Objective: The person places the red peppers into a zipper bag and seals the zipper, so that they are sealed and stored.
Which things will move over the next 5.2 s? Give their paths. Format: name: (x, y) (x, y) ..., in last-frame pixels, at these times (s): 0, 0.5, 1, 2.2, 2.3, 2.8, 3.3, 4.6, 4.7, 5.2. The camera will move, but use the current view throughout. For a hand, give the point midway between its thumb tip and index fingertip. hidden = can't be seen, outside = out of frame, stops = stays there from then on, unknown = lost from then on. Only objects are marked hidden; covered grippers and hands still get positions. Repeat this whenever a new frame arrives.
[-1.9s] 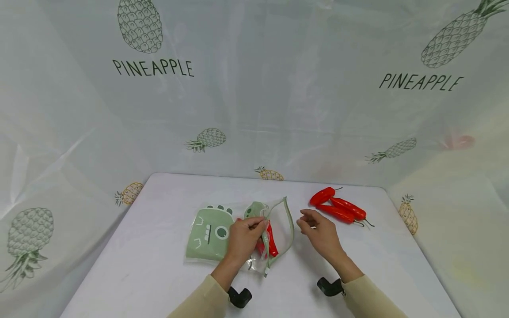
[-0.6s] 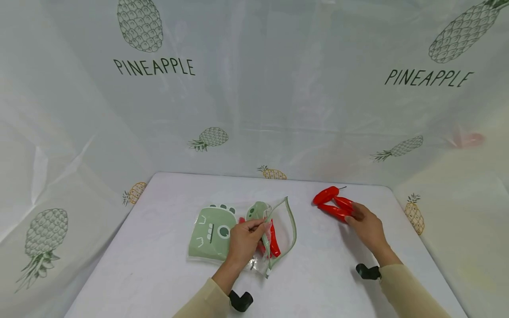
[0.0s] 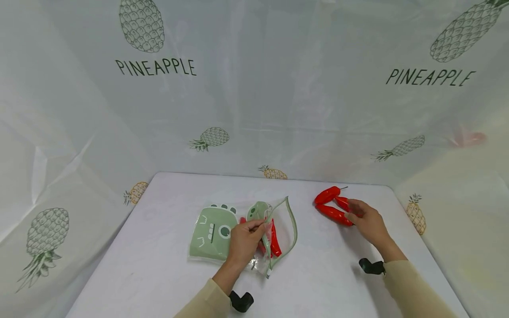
red pepper: (335, 216) (335, 215) (331, 215) (316, 214) (316, 215) (316, 216) (314, 218) (288, 231) (287, 230) (285, 227)
left hand: (268, 226) (268, 227) (268, 227) (270, 228) (270, 227) (270, 225) (270, 225) (276, 225) (278, 226) (283, 227)
right hand: (351, 210) (343, 208) (337, 215) (320, 213) (320, 212) (321, 214) (319, 216) (288, 229) (287, 228) (284, 220)

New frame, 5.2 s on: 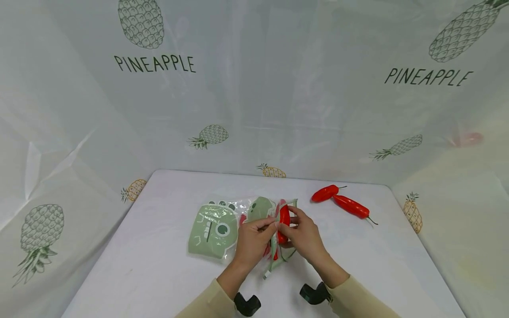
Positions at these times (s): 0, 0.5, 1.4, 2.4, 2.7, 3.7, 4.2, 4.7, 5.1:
red pepper: (284, 224) (279, 223) (270, 232) hidden hidden hidden hidden hidden hidden
left hand: (281, 225) (273, 219) (271, 218) (269, 221) (270, 223) (270, 225) stops
right hand: (283, 218) (280, 222) (277, 222) (302, 212) (322, 208) (359, 198) (357, 203) (357, 208) (358, 207)

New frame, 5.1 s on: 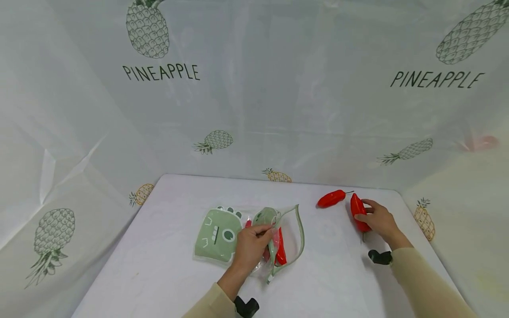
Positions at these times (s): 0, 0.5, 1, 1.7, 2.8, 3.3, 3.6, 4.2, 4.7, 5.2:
red pepper: (360, 214) (352, 213) (346, 216) (331, 224) (308, 236) (293, 240) (290, 238) (288, 234) (279, 230) hidden
right hand: (365, 212) (359, 210) (352, 213) (336, 219) (310, 231) (295, 234) (291, 231) (289, 229) (280, 231) (273, 237)

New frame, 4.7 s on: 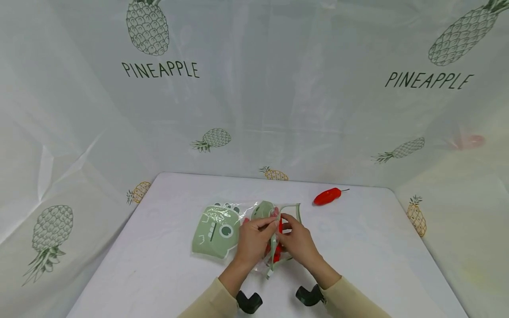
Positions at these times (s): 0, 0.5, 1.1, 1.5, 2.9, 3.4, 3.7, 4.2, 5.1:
red pepper: (328, 196) (328, 196) (328, 196) (328, 196) (328, 196) (328, 196) (328, 197) (321, 201) (314, 202)
left hand: (280, 223) (277, 221) (271, 217) (270, 217) (268, 220) stops
right hand: (278, 228) (271, 233) (281, 227) (296, 214) (345, 190) (339, 188) (340, 192) (336, 200) (319, 202)

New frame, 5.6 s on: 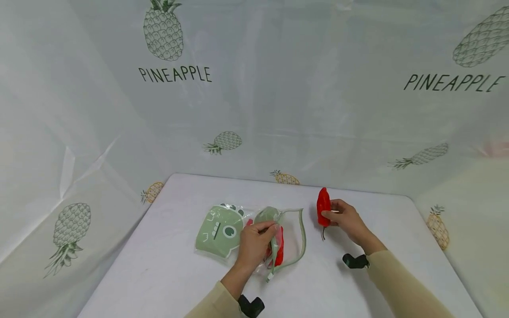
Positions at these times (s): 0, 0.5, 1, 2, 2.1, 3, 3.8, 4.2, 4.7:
red pepper: (324, 208) (321, 219) (321, 224) (305, 240) (301, 240) (293, 237) (288, 229) (284, 233) (283, 233)
right hand: (327, 210) (327, 215) (327, 221) (307, 237) (303, 237) (294, 230) (289, 232) (292, 234) (309, 231)

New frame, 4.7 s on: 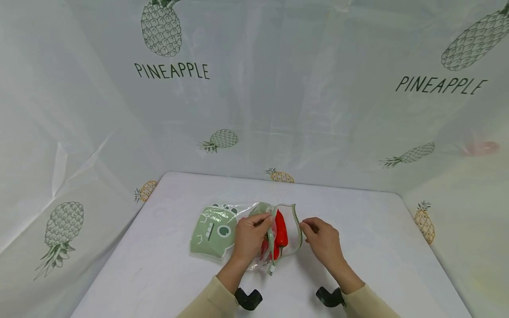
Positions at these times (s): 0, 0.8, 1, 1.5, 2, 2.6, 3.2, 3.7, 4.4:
clear zipper bag with green dinosaur print: (243, 233) (243, 235) (243, 234) (244, 234) (244, 233) (259, 211) (259, 213) (259, 214) (265, 211)
red pepper: (281, 230) (281, 233) (280, 237) (280, 242) hidden hidden hidden hidden hidden
left hand: (275, 218) (274, 226) (273, 230) (278, 241) (277, 257) (252, 235) (232, 247) (231, 255) (229, 241)
right hand: (305, 227) (300, 212) (297, 216) (298, 225) (302, 220) (314, 222) (308, 239) (308, 242) (311, 247)

